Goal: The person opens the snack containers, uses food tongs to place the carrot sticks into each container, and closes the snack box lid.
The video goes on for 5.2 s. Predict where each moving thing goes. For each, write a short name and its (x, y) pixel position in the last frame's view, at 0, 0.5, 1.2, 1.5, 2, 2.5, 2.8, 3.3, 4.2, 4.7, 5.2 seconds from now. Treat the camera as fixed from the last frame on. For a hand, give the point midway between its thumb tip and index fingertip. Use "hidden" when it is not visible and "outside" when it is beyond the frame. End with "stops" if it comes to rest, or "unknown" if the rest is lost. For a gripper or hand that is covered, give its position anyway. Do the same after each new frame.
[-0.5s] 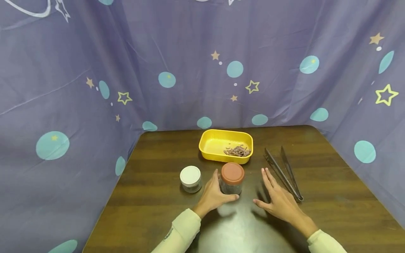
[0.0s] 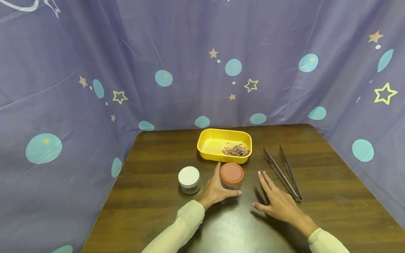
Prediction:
tall clear jar: (231, 186) (233, 189) (235, 192) (236, 194) (233, 198) (228, 206) (230, 199) (231, 201) (232, 193) (233, 188) (234, 192)
reddish-brown lid: (232, 174) (234, 177) (245, 185) (240, 181) (242, 190) (241, 202) (241, 192) (244, 197) (263, 190) (265, 195) (263, 198)
left hand: (224, 176) (231, 183) (234, 191) (234, 193) (238, 199) (236, 207) (231, 198) (233, 201) (231, 190) stops
right hand: (251, 188) (253, 185) (246, 172) (233, 175) (233, 186) (231, 198) (232, 188) (233, 198) (254, 190) (256, 194) (255, 197)

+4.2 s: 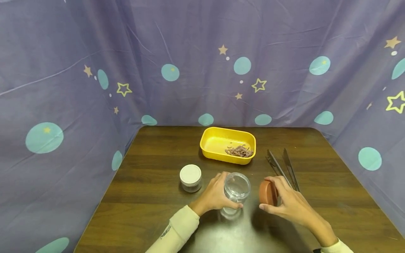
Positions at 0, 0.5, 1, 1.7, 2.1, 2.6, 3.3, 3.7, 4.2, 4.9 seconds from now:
reddish-brown lid: (268, 193) (269, 198) (267, 201) (268, 199) (265, 199) (268, 204) stops
white lid: (190, 174) (190, 174) (190, 174) (190, 174) (190, 174) (190, 174) (190, 174) (191, 175) (191, 175) (193, 182)
left hand: (233, 191) (233, 188) (234, 189) (230, 188) (216, 196) (203, 204) (181, 178) (187, 178) (188, 180) (189, 185)

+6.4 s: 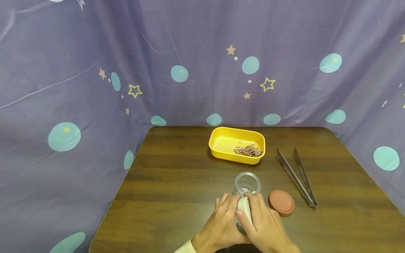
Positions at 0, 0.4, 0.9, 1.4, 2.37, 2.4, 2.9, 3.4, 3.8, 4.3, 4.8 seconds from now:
short clear jar: (237, 219) (236, 222) (227, 235) (230, 221) (228, 220) (227, 220) (212, 200) (208, 194) (208, 192) (204, 190) (202, 192)
white lid: (244, 212) (247, 221) (240, 236) (239, 220) (253, 221) (255, 220) (270, 226) (276, 232) stops
left hand: (245, 217) (246, 222) (238, 238) (238, 221) (227, 222) (226, 221) (213, 200) (207, 193) (206, 191) (202, 189) (199, 192)
right hand: (237, 203) (235, 213) (227, 240) (228, 214) (239, 217) (241, 216) (257, 220) (263, 228) (266, 233) stops

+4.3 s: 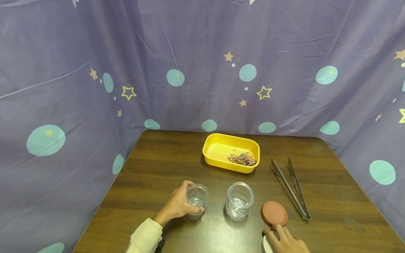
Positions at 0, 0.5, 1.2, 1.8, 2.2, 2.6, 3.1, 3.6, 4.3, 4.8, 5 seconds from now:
metal food tongs: (292, 188) (292, 188) (292, 188) (290, 184) (289, 183) (290, 180) (293, 169) (268, 155) (254, 160) stops
left hand: (194, 198) (190, 201) (191, 188) (234, 194) stops
right hand: (258, 247) (257, 247) (289, 214) (284, 183) (285, 187) (287, 187) (292, 173) (264, 162) (253, 164) (254, 167) (258, 167)

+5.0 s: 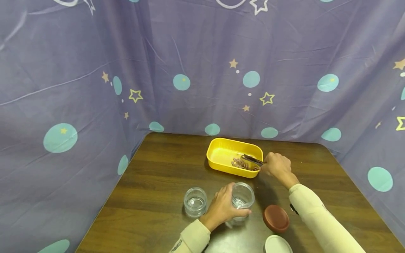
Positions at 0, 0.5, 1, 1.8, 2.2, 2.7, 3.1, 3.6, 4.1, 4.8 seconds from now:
metal food tongs: (258, 162) (259, 164) (263, 161) (269, 159) (269, 159) (271, 161) (271, 173) (269, 188) (264, 191) (265, 182)
bunch of brownish carrot sticks: hidden hidden hidden (250, 156) (250, 156) (249, 159) (248, 167) (242, 183) (239, 189) (242, 199)
right hand: (260, 170) (260, 170) (261, 163) (267, 161) (268, 162) (273, 165) (277, 180) (276, 195) (270, 198) (271, 190)

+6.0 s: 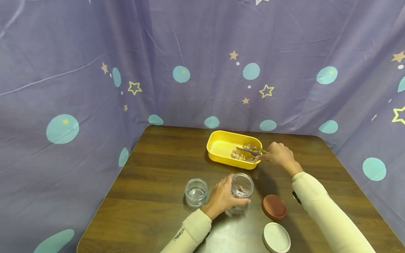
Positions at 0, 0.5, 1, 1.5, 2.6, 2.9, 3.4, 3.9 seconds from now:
metal food tongs: (257, 151) (257, 155) (256, 157) (258, 157) (264, 158) (263, 174) (262, 184) (265, 164)
bunch of brownish carrot sticks: hidden hidden hidden (246, 153) (245, 154) (243, 173) (240, 185) (241, 189)
right hand: (259, 159) (256, 157) (257, 159) (261, 163) (267, 164) (268, 179) (267, 189) (271, 173)

